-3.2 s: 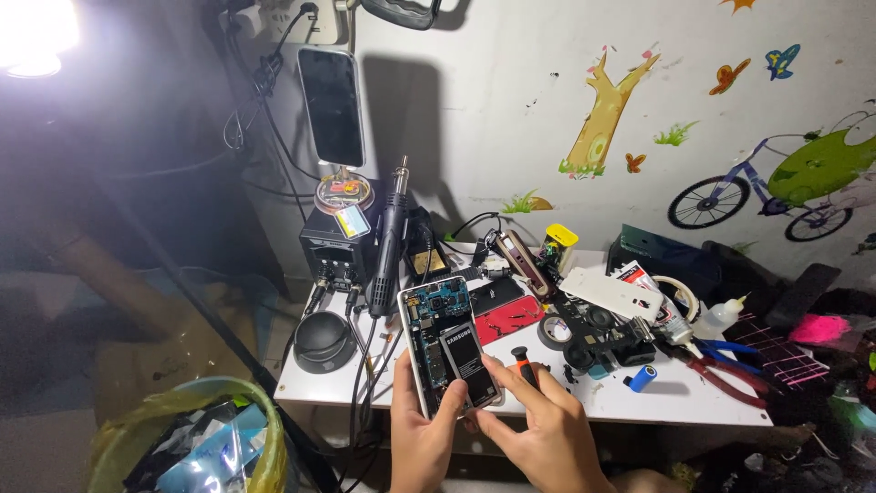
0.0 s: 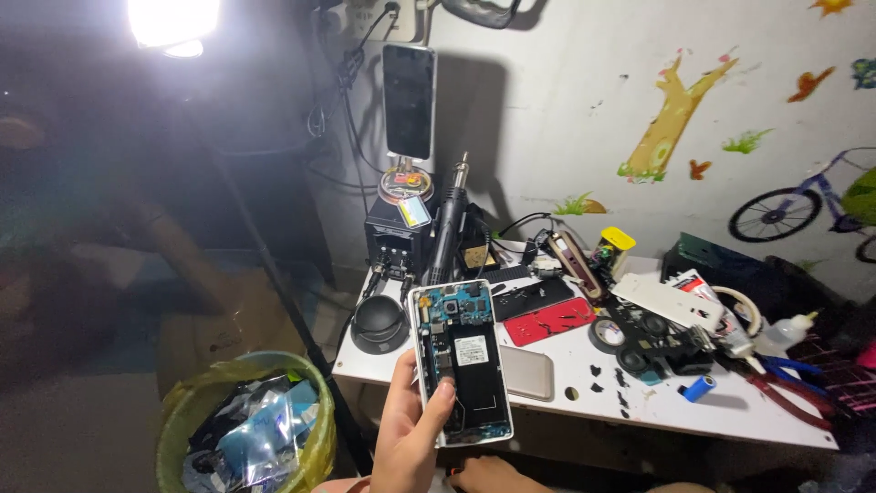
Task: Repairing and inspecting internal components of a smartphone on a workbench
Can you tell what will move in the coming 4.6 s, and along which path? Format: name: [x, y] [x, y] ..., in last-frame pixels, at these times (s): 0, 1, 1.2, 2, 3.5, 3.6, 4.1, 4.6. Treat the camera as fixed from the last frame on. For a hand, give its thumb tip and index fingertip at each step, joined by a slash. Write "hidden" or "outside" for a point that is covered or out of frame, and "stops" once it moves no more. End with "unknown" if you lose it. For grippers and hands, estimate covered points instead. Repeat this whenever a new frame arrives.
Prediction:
opened white smartphone with exposed circuit board: [461, 364] [516, 411] [525, 419] [521, 406] [506, 399] [499, 397] [480, 384] [515, 393]
black Samsung battery: hidden [649, 427] [625, 412] [541, 425] [521, 418] [517, 414] [502, 397] [556, 382]
orange and black screwdriver: hidden [671, 348] [640, 338] [601, 374] [558, 385] [561, 380] [563, 423] [643, 404]
left hand: [448, 381]/[443, 339] [493, 398]/[495, 362] [506, 404]/[504, 375] [516, 411]/[500, 368] [509, 399]/[485, 362] [502, 397]/[480, 360] [478, 380]/[458, 352] [518, 392]/[486, 352]
right hand: [454, 488]/[445, 479] [672, 387]/[660, 383] [638, 378]/[627, 359] [532, 416]/[554, 375] outside/[542, 398] [531, 475]/[537, 384] [527, 452]/[514, 424] [606, 425]/[592, 405]

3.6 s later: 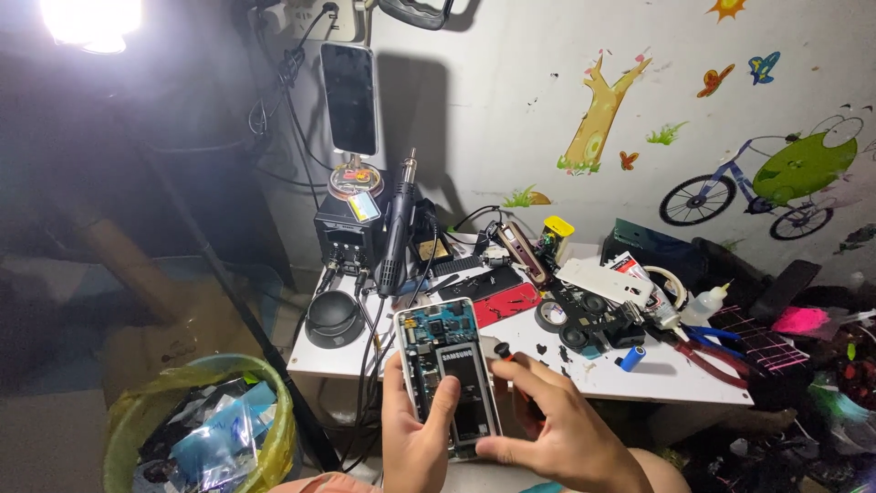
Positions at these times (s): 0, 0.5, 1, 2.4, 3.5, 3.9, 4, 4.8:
opened white smartphone with exposed circuit board: [448, 378] [428, 367] [462, 373] [428, 368] [429, 380] [427, 390] [427, 393] [430, 401]
black Samsung battery: [464, 393] [447, 377] [495, 357] [461, 376] [447, 399] [447, 407] [448, 410] [450, 421]
orange and black screwdriver: [505, 359] [502, 395] [571, 370] [515, 381] [501, 368] [507, 376] [511, 378] [527, 389]
left hand: [448, 376]/[429, 345] [425, 362]/[409, 339] [463, 371]/[435, 337] [440, 367]/[409, 338] [384, 381]/[407, 342] [382, 397]/[406, 353] [382, 402]/[405, 354] [385, 423]/[402, 361]
right hand: [479, 448]/[485, 365] [470, 424]/[457, 399] [539, 392]/[528, 376] [475, 406]/[474, 371] [470, 448]/[470, 352] [470, 463]/[475, 364] [472, 466]/[477, 369] [472, 477]/[488, 386]

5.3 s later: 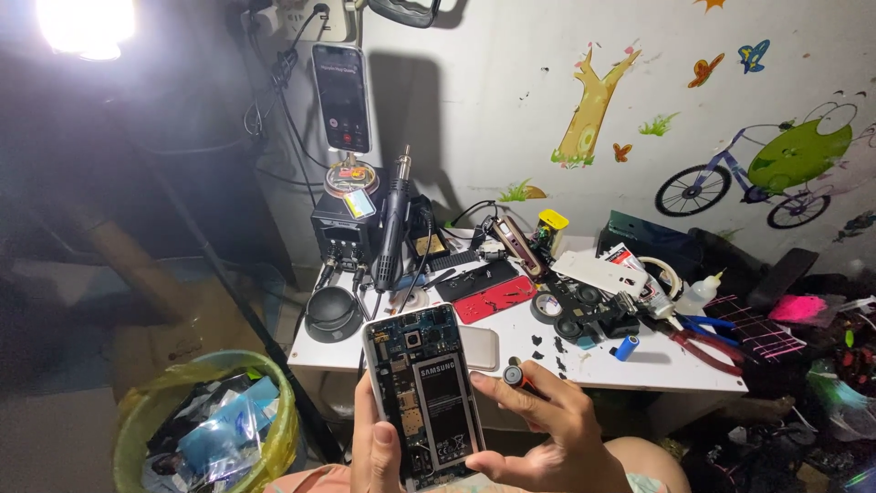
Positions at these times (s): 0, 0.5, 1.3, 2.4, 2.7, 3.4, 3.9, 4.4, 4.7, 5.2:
opened white smartphone with exposed circuit board: [424, 392] [424, 392] [418, 389] [308, 361] [310, 358] [316, 355] [315, 355] [317, 354] [333, 353] [337, 351]
black Samsung battery: [445, 411] [445, 412] [439, 406] [328, 364] [328, 363] [333, 360] [331, 360] [333, 360] [349, 358] [353, 356]
orange and black screwdriver: [521, 382] [522, 385] [511, 377] [423, 99] [403, 102] [403, 112] [407, 119] [399, 119] [406, 115] [399, 105]
left hand: [387, 417]/[397, 357] [423, 415]/[403, 359] [420, 406]/[397, 352] [308, 369]/[290, 340] [310, 367]/[292, 343] [314, 362]/[290, 340] [314, 361]/[291, 341] [316, 358]/[292, 341] [331, 355]/[309, 336] [337, 355]/[307, 338]
right hand: [467, 460]/[480, 382] [467, 462]/[480, 382] [464, 451]/[470, 376] [358, 126]/[402, 89] [316, 109]/[391, 93] [364, 151]/[382, 116] [368, 148]/[390, 120] [360, 153]/[373, 126] [357, 132]/[384, 112] [318, 124]/[382, 95]

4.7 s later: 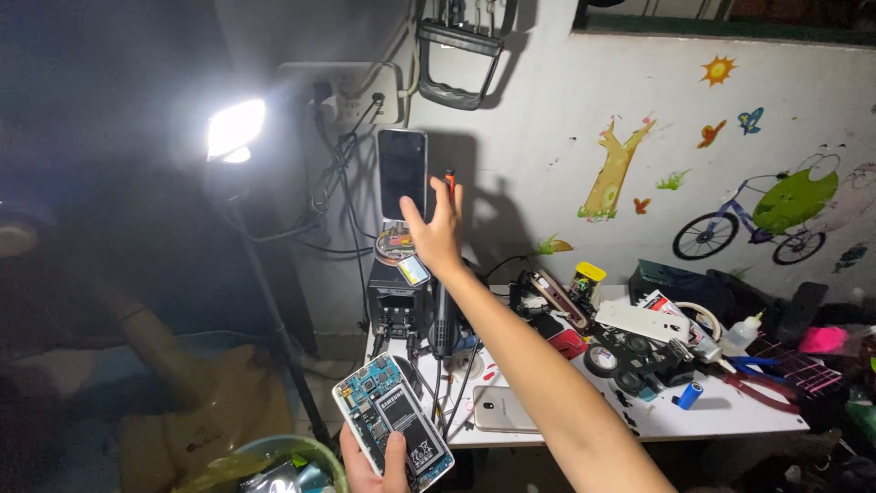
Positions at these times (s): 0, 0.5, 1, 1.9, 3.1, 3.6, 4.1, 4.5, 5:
opened white smartphone with exposed circuit board: [393, 426] [393, 423] [391, 422] [501, 408] [558, 432] [550, 444] [553, 448] [569, 449] [562, 454]
black Samsung battery: [411, 430] [411, 428] [409, 426] [524, 413] [573, 428] [562, 442] [565, 447] [583, 450] [574, 455]
orange and black screwdriver: [450, 183] [443, 175] [472, 163] [623, 378] [690, 378] [690, 406] [702, 420] [709, 406] [724, 409]
iPhone in a pale case: [402, 174] [402, 174] [431, 167] [601, 421] [673, 482] outside outside outside outside
left hand: [395, 429]/[364, 410] [397, 428]/[358, 411] [395, 424]/[332, 414] [528, 449]/[531, 413] [591, 472]/[584, 442] [583, 482]/[597, 457] outside/[592, 467] outside/[605, 467] outside/[618, 485]
right hand: [406, 201]/[428, 181] [369, 196]/[426, 167] [404, 191]/[450, 167] [567, 471]/[594, 379] [621, 433]/[638, 398] [696, 443]/[634, 403] [662, 471]/[645, 415] [662, 464]/[659, 424] [719, 446]/[668, 407]

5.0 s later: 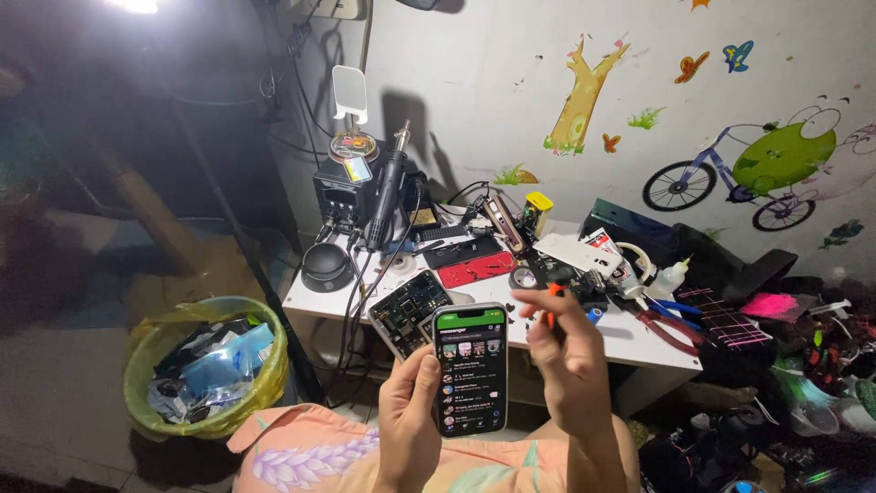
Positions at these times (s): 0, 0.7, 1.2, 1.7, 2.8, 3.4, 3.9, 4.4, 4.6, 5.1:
opened white smartphone with exposed circuit board: [419, 323] [399, 323] [401, 327] [353, 322] [357, 324] [393, 325] [374, 323] [364, 323] [379, 325] [382, 327]
black Samsung battery: [428, 326] [408, 328] [412, 328] hidden hidden [403, 329] [383, 328] hidden hidden hidden
orange and black screwdriver: [553, 301] [519, 316] [512, 314] [464, 307] [460, 311] [495, 299] [471, 305] [466, 307] [478, 304] [478, 303]
iPhone in a pale case: [469, 371] [455, 369] [458, 369] [414, 357] [419, 362] [451, 372] [434, 365] [427, 364] [438, 369] [441, 368]
left hand: [433, 357]/[463, 357] [415, 357]/[441, 340] [416, 361]/[439, 344] [371, 357]/[395, 335] [374, 361]/[401, 342] [408, 363]/[432, 350] [387, 360]/[411, 342] [382, 360]/[408, 342] [395, 362]/[421, 344] [397, 364]/[422, 345]
right hand: [534, 327]/[513, 297] [485, 347]/[480, 292] [476, 333]/[476, 297] [434, 382]/[437, 305] [443, 397]/[439, 315] [471, 344]/[463, 327] [471, 355]/[450, 320] [450, 371]/[430, 321] [454, 370]/[438, 315] [436, 388]/[457, 312]

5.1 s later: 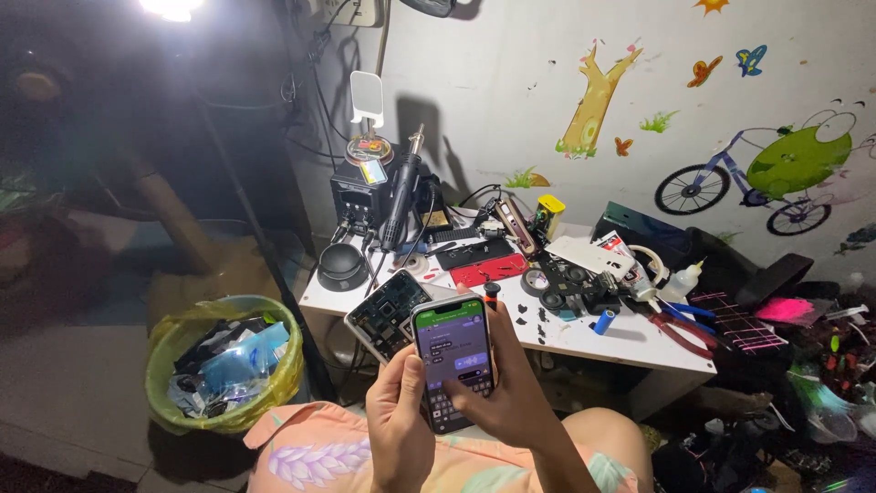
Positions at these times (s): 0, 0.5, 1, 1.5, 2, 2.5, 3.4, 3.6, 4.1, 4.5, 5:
opened white smartphone with exposed circuit board: [397, 323] [371, 323] [368, 323] [365, 321] [364, 323] [373, 324] [419, 326] [420, 333] [425, 360] [432, 359] [429, 352]
orange and black screwdriver: [491, 301] [477, 306] [478, 313] [475, 320] [477, 324] [488, 316] [527, 301] [530, 307] [540, 316] [539, 310] [532, 304]
iPhone in a pale case: [454, 364] [435, 356] [430, 355] [425, 355] [426, 356] [432, 359] [468, 370] [474, 355] [488, 363] stops
left hand: [411, 360]/[435, 342] [390, 356]/[413, 334] [384, 355]/[409, 331] [381, 352]/[405, 331] [380, 354]/[403, 331] [389, 354]/[415, 336] [427, 361]/[445, 345] [436, 376]/[446, 354] [444, 390]/[458, 362] [455, 393]/[463, 364] [458, 394]/[456, 358]
right hand: [449, 384]/[471, 310] [468, 369]/[459, 306] [455, 379]/[461, 312] [462, 394]/[457, 315] [459, 403]/[458, 317] [461, 373]/[459, 319] [516, 337]/[489, 302] [529, 340]/[494, 302] [519, 355]/[511, 304] [528, 342]/[514, 299] [527, 344]/[506, 293]

